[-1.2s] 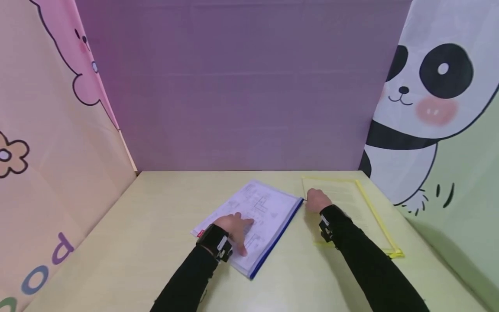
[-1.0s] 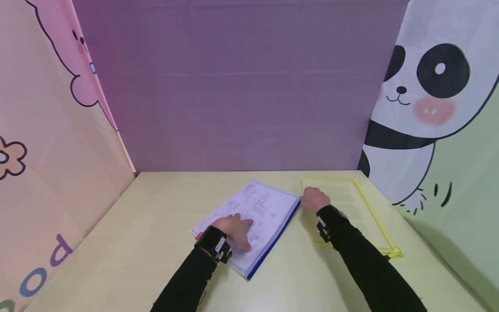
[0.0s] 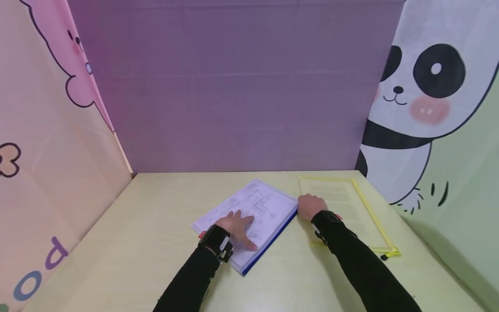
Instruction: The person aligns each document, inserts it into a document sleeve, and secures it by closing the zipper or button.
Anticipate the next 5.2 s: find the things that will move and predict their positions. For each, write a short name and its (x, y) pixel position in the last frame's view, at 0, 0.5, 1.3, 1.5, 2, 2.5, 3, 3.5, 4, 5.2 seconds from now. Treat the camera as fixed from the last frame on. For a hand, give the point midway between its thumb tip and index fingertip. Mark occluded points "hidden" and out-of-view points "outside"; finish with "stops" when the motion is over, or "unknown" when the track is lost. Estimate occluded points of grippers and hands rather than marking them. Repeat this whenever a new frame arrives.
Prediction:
right hand: (305, 207) (301, 212) (298, 212) (295, 215) (293, 217) (290, 220) (282, 228) (281, 228) (280, 229) (275, 238)

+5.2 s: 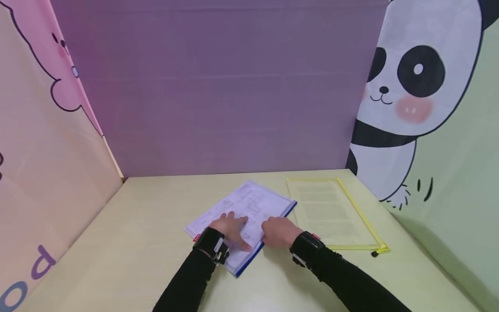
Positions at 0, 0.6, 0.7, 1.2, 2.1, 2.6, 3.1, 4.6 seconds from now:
clear document sleeve with blue zipper: (242, 221) (242, 222) (242, 222) (243, 222) (242, 221) (240, 221) (237, 218) (235, 206)
left hand: (251, 233) (249, 233) (250, 233) (250, 233) (249, 232) (249, 231) (246, 228) (244, 222)
right hand: (269, 238) (264, 244) (264, 245) (262, 250) (259, 258) (262, 254) (274, 236) (271, 222)

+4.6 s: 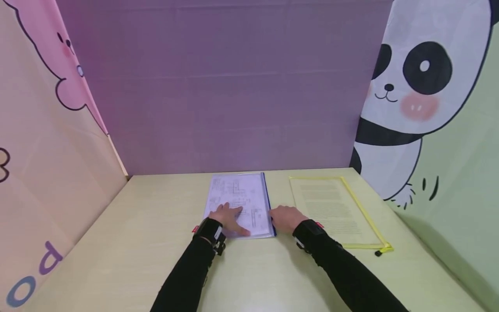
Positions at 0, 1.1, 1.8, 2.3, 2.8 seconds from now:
right hand: (274, 221) (275, 226) (277, 230) (279, 234) unknown

